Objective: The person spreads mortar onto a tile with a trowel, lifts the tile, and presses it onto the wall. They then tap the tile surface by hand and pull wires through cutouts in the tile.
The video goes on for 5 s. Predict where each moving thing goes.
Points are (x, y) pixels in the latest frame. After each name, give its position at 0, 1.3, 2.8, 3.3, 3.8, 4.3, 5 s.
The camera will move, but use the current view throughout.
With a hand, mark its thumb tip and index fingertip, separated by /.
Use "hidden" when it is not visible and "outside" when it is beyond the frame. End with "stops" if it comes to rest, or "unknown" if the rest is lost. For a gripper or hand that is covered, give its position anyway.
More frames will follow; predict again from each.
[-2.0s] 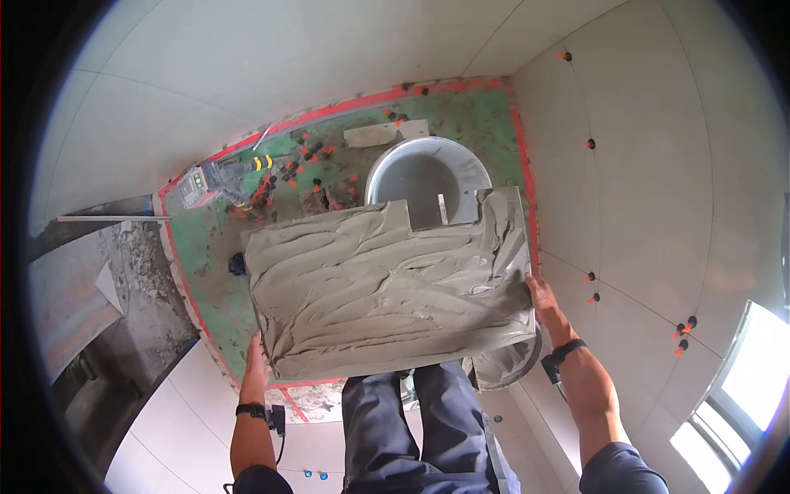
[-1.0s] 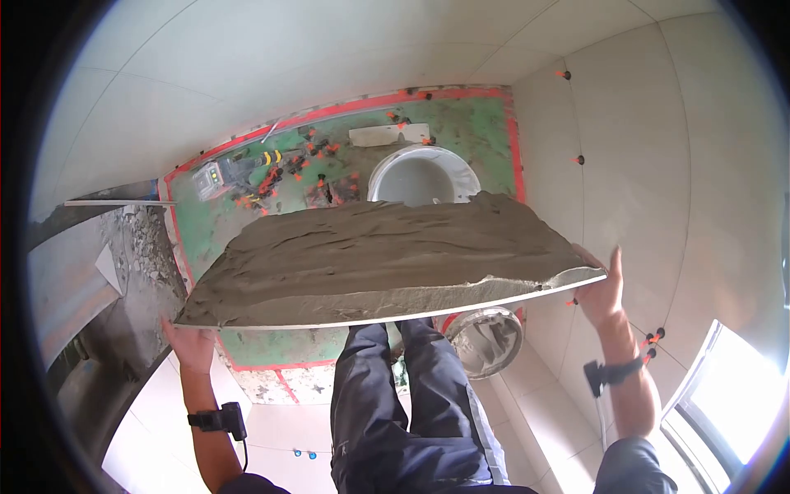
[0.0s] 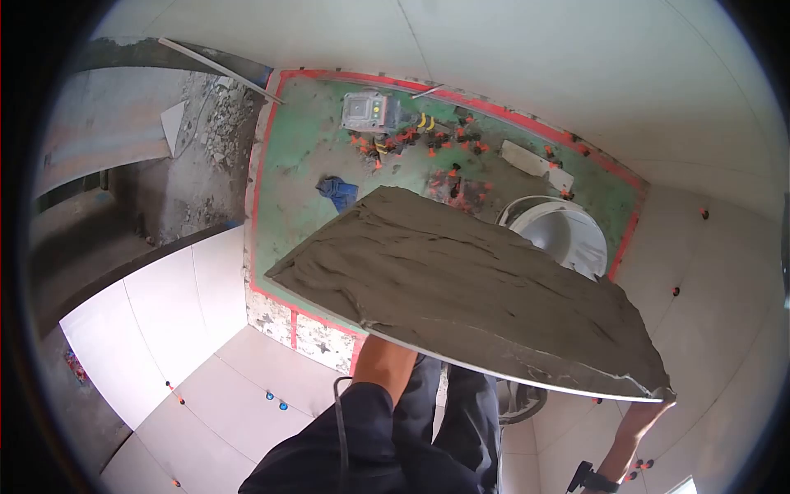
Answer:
large white tile with cutouts: (475, 290) (177, 445) hidden (79, 407) (81, 404) hidden hidden
left hand: (329, 299)/(350, 280) (191, 420)/(186, 401) (112, 422)/(116, 418) (114, 419)/(120, 416) stops

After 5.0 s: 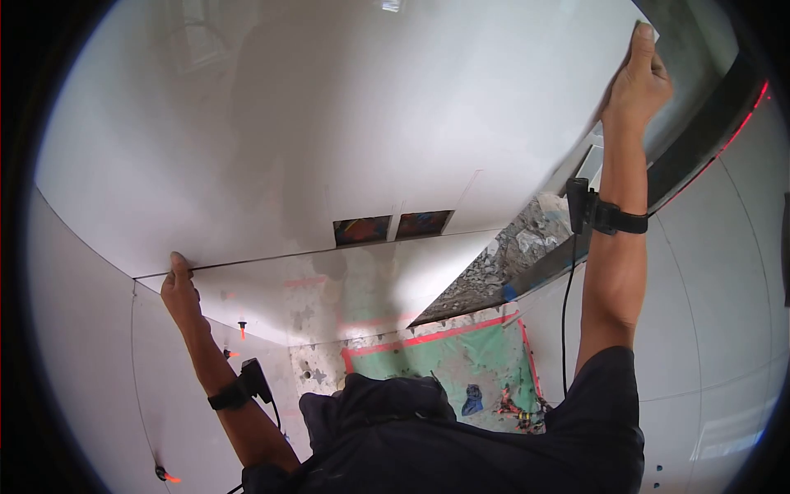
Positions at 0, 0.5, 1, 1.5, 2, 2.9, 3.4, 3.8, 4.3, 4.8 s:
large white tile with cutouts: (321, 105) (295, 111) (260, 119) (247, 113) (236, 109) (248, 101) (360, 135) (331, 134) (380, 140) (379, 141)
right hand: (643, 31)/(623, 42) (632, 32)/(617, 40) (633, 32)/(620, 67) (636, 35)/(618, 65) (449, 106)/(486, 41) (355, 158)/(352, 82) (500, 164)/(562, 135) unknown

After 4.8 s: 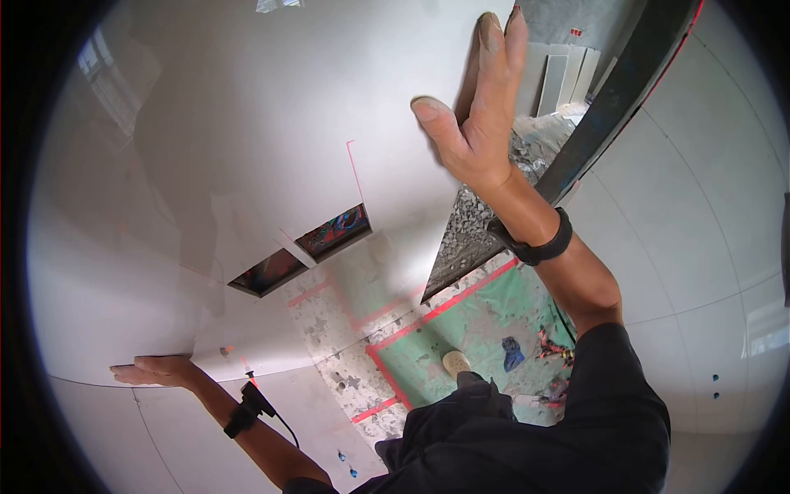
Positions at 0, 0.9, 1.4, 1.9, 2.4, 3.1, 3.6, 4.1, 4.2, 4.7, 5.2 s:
large white tile with cutouts: (222, 161) (188, 89) (216, 110) (201, 101) (198, 71) (186, 80) (61, 259) hidden hidden (51, 280) (52, 257)
left hand: (135, 360)/(117, 356) (134, 355)/(109, 364) (115, 320)/(70, 324) (114, 321)/(70, 324) unknown
right hand: (413, 104)/(491, 24) (386, 175)/(405, 106) (348, 195)/(370, 133) (342, 202)/(358, 135) (303, 266)/(300, 223) unknown

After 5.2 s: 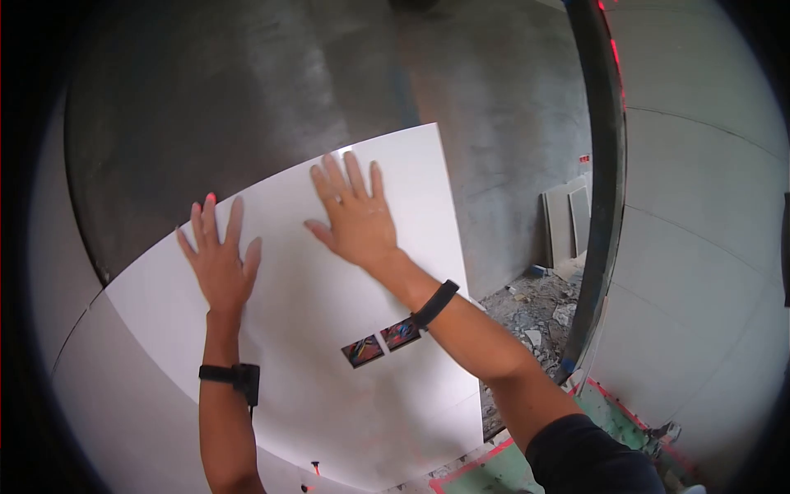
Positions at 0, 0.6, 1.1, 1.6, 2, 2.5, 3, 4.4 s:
large white tile with cutouts: (294, 278) (227, 321) (223, 319) (240, 312) (245, 312) (244, 314) (235, 315) (234, 303)
left hand: (251, 240)/(236, 199) (172, 330)/(140, 316) (244, 388)/(216, 393) (264, 391)/(228, 405) (272, 393)/(231, 404) (266, 392)/(226, 404) (252, 392)/(216, 402) (255, 397)/(209, 400)
right hand: (311, 224)/(318, 169) (190, 318)/(158, 287) (195, 304)/(166, 281) (245, 380)/(218, 367) (266, 386)/(271, 380) (253, 397)/(261, 388) (215, 409)/(223, 403) (181, 395)/(190, 390)

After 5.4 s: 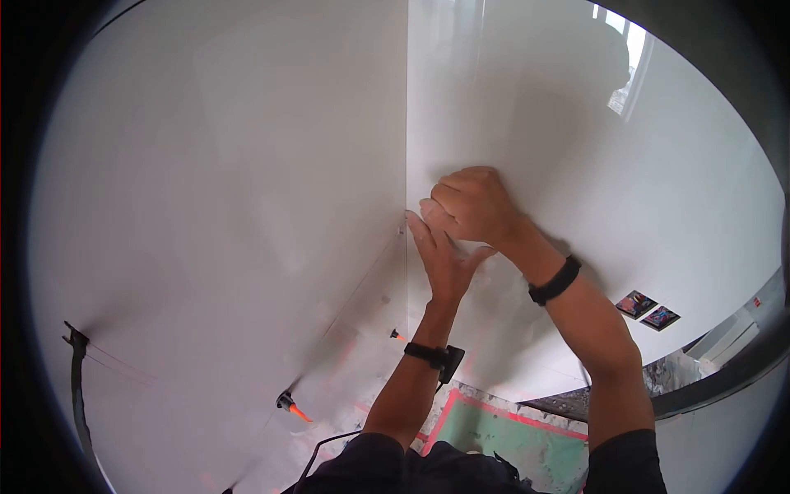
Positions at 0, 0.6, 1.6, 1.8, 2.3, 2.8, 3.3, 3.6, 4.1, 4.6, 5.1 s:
large white tile with cutouts: (592, 154) (587, 153) (683, 239) (691, 243) (689, 229) (746, 286) (727, 262) (714, 257) (726, 258) (749, 246) (765, 264)
left hand: (490, 251)/(430, 213) (485, 244)/(437, 209) (573, 288)/(546, 254) (602, 303)/(571, 279) (597, 303)/(573, 281) (704, 311)/(708, 276) (701, 324)/(708, 297) (682, 342)/(688, 317) (668, 342)/(707, 310) (704, 298)/(719, 261) (768, 230)/(780, 187)
right hand: (432, 203)/(453, 206) (425, 217)/(447, 216) (752, 274)/(745, 282) (750, 293)/(743, 293) (733, 307)/(731, 303) (765, 291)/(775, 296) (748, 306)/(771, 290) (703, 349)/(713, 330) (740, 332)/(727, 349) (741, 304)/(730, 321) (768, 296)/(756, 317)

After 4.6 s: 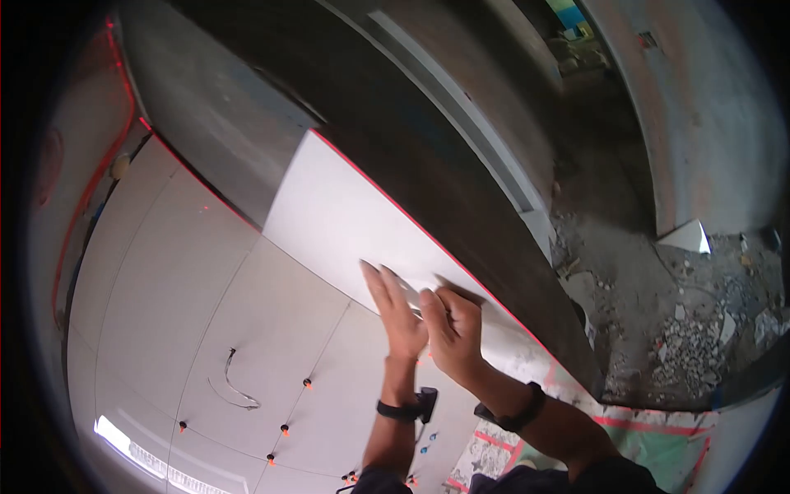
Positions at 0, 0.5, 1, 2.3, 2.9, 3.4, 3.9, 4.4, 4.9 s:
large white tile with cutouts: (352, 241) (349, 246) (336, 260) (339, 257) (374, 252) (373, 237) (355, 253) (326, 256) (327, 256)
left hand: (434, 295)/(380, 265) (317, 222)/(279, 187) (317, 207)/(285, 184) (310, 228)/(281, 201) (363, 289)/(381, 280) (355, 290)/(372, 279) (358, 295)/(343, 297) (379, 306)/(349, 295) (380, 306)/(351, 298)
right hand: (423, 294)/(438, 320) (341, 290)/(361, 321) (295, 211)/(304, 240) (313, 224)/(325, 256) (417, 312)/(429, 331) (428, 308)/(426, 324) (430, 295)/(432, 323) (285, 249)/(289, 263) (281, 246)/(286, 259)

